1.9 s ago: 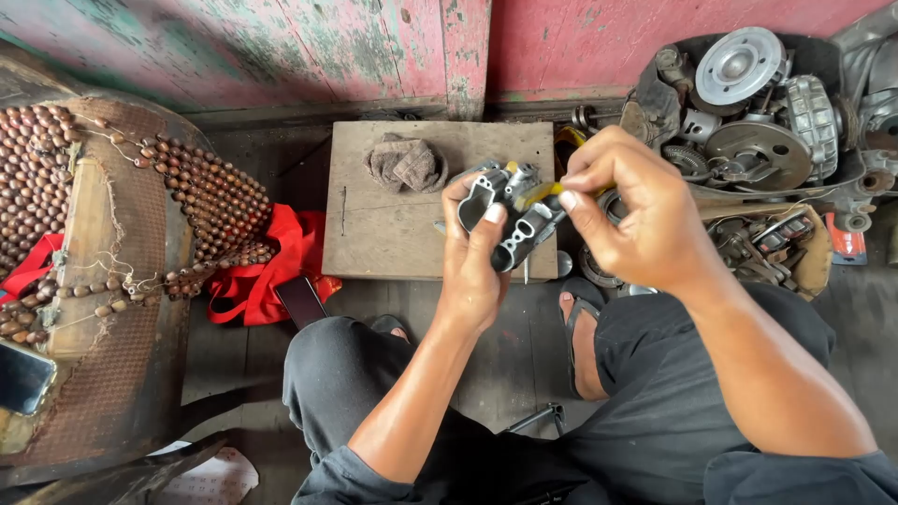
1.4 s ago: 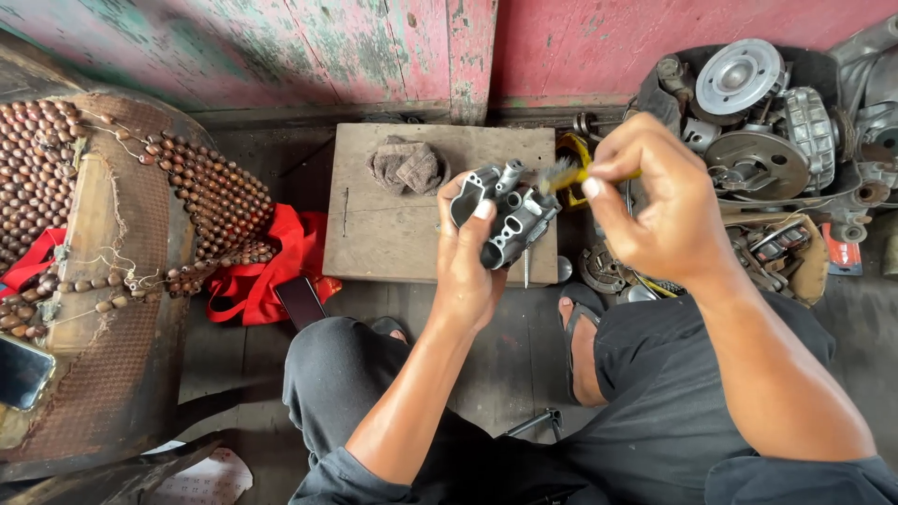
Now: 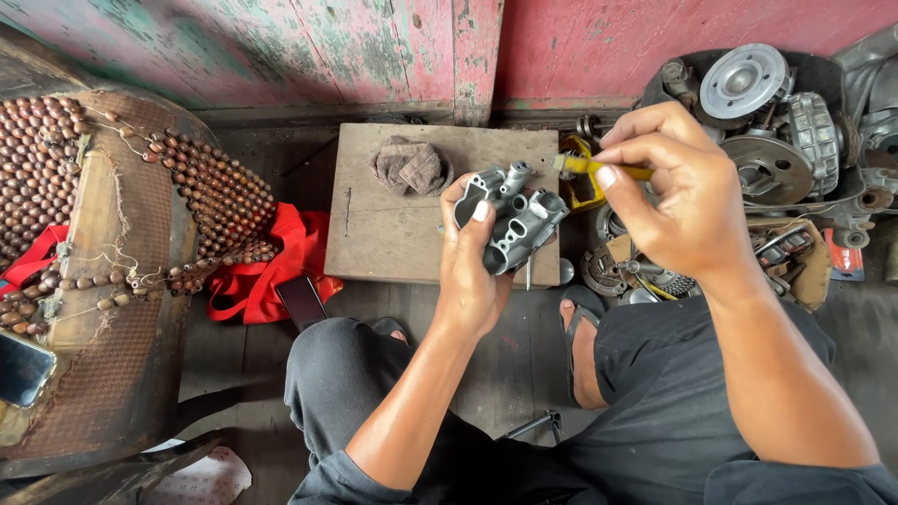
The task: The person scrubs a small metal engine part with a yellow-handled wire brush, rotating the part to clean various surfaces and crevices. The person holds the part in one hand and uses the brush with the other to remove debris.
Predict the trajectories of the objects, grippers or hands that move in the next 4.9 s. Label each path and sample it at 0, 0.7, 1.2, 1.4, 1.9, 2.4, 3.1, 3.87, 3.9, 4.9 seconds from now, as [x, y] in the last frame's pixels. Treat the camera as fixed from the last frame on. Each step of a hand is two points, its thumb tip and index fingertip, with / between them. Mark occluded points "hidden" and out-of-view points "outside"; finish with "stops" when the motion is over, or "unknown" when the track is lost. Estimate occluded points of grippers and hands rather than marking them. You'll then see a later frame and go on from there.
yellow-handled wire brush: [634, 173] [624, 179] [610, 178] [592, 190] [619, 169] [594, 189] [603, 178] [624, 167] [622, 174] [598, 185]
left hand: [486, 203]/[485, 185] [453, 197]/[487, 187] [467, 203]/[490, 195] [462, 205]/[479, 192] [467, 203]/[486, 192] [474, 206]/[488, 191] [475, 201]/[495, 196] [458, 196]/[491, 184] stops
right hand: [604, 168]/[600, 163] [590, 189]/[586, 187] [580, 184]/[590, 192] [572, 201]/[582, 204] [586, 180]/[598, 183] [567, 198]/[577, 200] [576, 189]/[583, 192] [589, 179]/[597, 183] [592, 178]/[601, 181] [575, 191]/[578, 186]

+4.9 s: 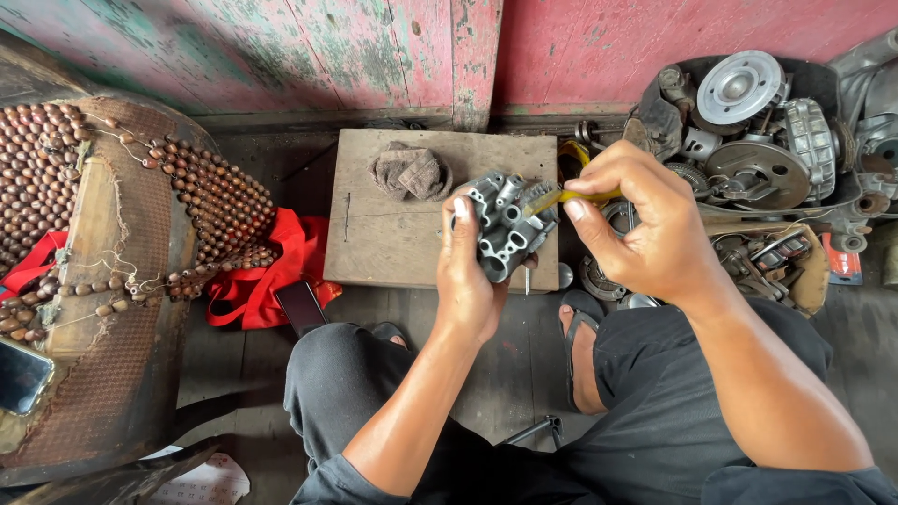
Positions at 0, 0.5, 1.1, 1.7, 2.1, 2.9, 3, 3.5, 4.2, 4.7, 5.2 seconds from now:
yellow-handled wire brush: [596, 194] [596, 190] [595, 194] [594, 194] [598, 189] [600, 191] [590, 202] [589, 194] [589, 202] [603, 189] [611, 180]

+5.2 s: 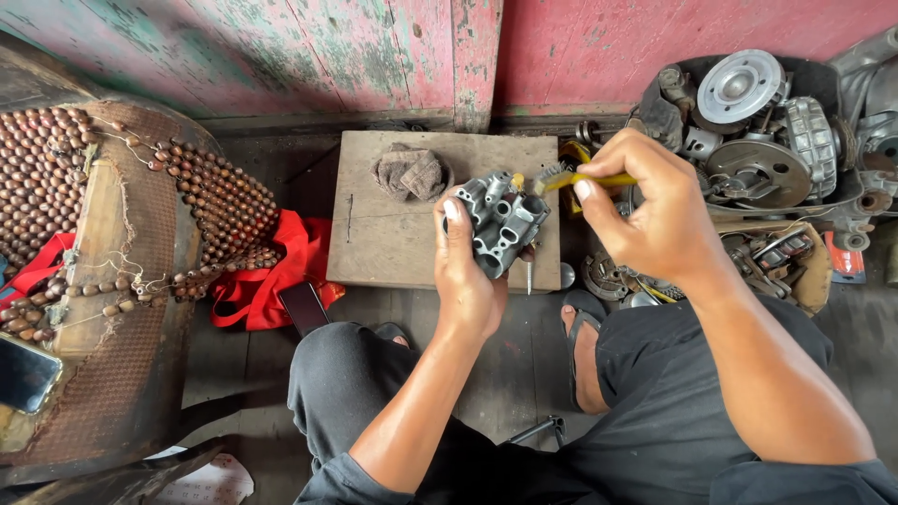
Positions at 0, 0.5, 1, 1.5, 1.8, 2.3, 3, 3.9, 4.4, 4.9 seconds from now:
yellow-handled wire brush: [610, 178] [582, 197] [636, 164] [606, 184] [620, 172] [594, 188] [594, 191] [607, 186] [580, 201] [612, 179]
left hand: [449, 204]/[481, 196] [464, 204]/[491, 196] [466, 212]/[484, 201] [460, 207]/[481, 198] [454, 204]/[482, 196] [471, 205]/[493, 195] [467, 205]/[494, 196] [451, 198]/[497, 188] [463, 203]/[504, 198] [443, 202]/[487, 192]
right hand: [585, 183]/[591, 186] [558, 205]/[566, 207] [592, 176]/[602, 180] [575, 197]/[584, 199] [591, 182]/[596, 189] [561, 204]/[562, 198] [565, 206]/[583, 202] [584, 198]/[597, 196] [557, 215]/[572, 215] [587, 190]/[603, 193]

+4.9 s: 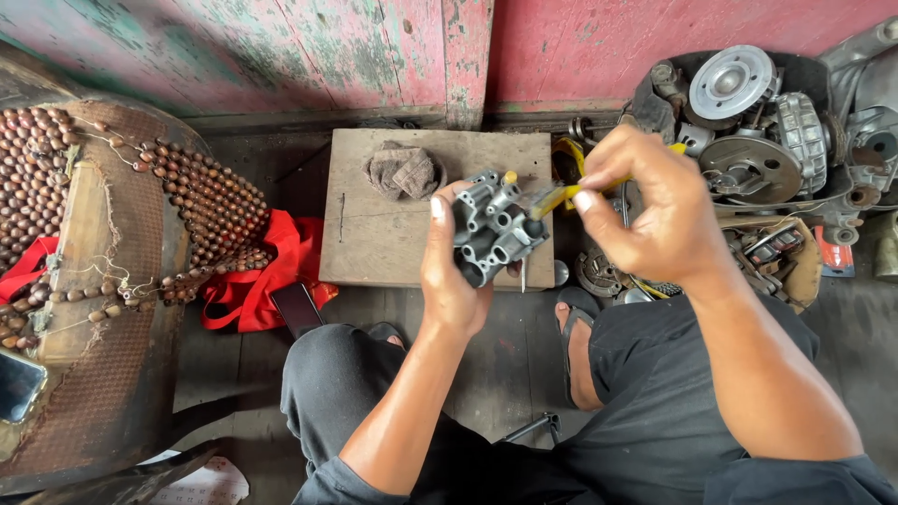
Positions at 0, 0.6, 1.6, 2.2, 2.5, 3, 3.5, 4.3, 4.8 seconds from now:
gray metal carburetor body: [495, 229] [495, 227] [498, 220] [494, 219] [492, 222] [510, 249] [520, 265] stops
yellow-handled wire brush: [606, 178] [588, 195] [592, 195] [618, 192] [613, 194] [625, 187] [598, 213] [605, 212] [637, 179]
left hand: [435, 202]/[479, 192] [445, 206]/[482, 193] [451, 205]/[471, 194] [447, 202]/[466, 185] [440, 207]/[464, 187] [472, 215]/[507, 208] [503, 215]/[534, 235] [500, 213]/[535, 241] [490, 209]/[533, 234]
right hand: [581, 190]/[596, 193] [560, 213]/[577, 214] [557, 199]/[570, 202] [585, 190]/[597, 192] [581, 191]/[587, 195] [601, 197]/[606, 195] [588, 239]/[581, 239] [590, 251]/[587, 259] [610, 204]/[606, 208]

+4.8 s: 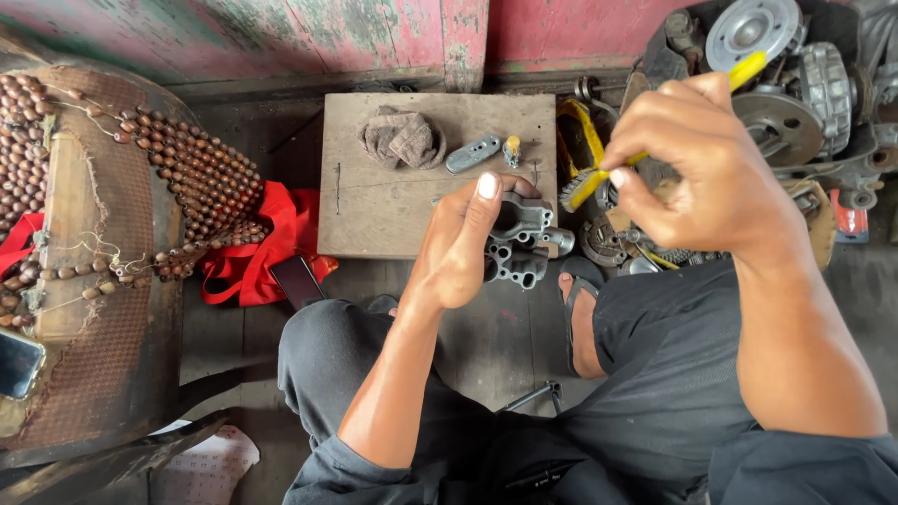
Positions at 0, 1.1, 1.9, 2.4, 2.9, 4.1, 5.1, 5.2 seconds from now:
gray metal carburetor body: [522, 240] [498, 192] [518, 197] [518, 209] [526, 213] [516, 228] [498, 186] [498, 177]
yellow-handled wire brush: [650, 140] [580, 196] [620, 117] [630, 140] [645, 141] [663, 135] [633, 153] [634, 146]
left hand: [488, 176]/[535, 203] [475, 170]/[484, 157] [503, 185]/[512, 162] [475, 170]/[504, 169] [485, 182]/[526, 151] [478, 170]/[530, 178] [447, 151]/[500, 145] [448, 148]/[502, 136]
right hand: [619, 169]/[615, 173] [564, 193]/[574, 186] [630, 128]/[641, 116] [615, 139]/[618, 131] [634, 147]/[639, 134] [621, 152]/[617, 154] [610, 160]/[604, 145] [612, 155]/[605, 142]

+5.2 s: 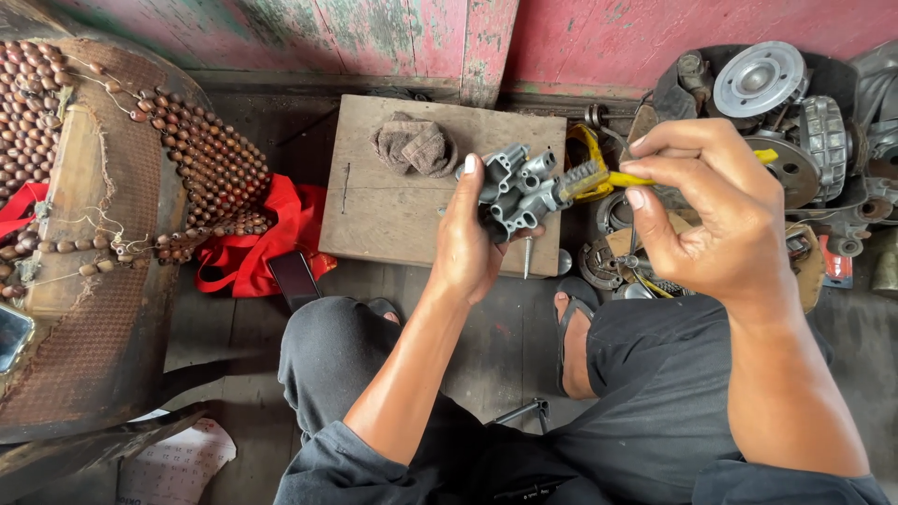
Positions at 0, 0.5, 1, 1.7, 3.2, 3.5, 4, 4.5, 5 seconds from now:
yellow-handled wire brush: [659, 174] [638, 183] [626, 202] [652, 165] [614, 243] [633, 220] [692, 230] [634, 232] [613, 256]
left hand: [472, 159]/[524, 152] [479, 166]/[491, 155] [491, 170]/[499, 169] [485, 169]/[505, 182] [482, 175]/[494, 187] [474, 177]/[490, 190] [471, 170]/[487, 190] [484, 178]/[502, 187] [480, 170]/[493, 182]
right hand: [638, 181]/[631, 168] [652, 187]/[606, 170] [642, 213]/[639, 191] [648, 159]/[633, 153] [591, 230]/[596, 219] [610, 215]/[618, 202] [682, 219]/[650, 239] [610, 223]/[621, 213] [585, 239]/[592, 234]

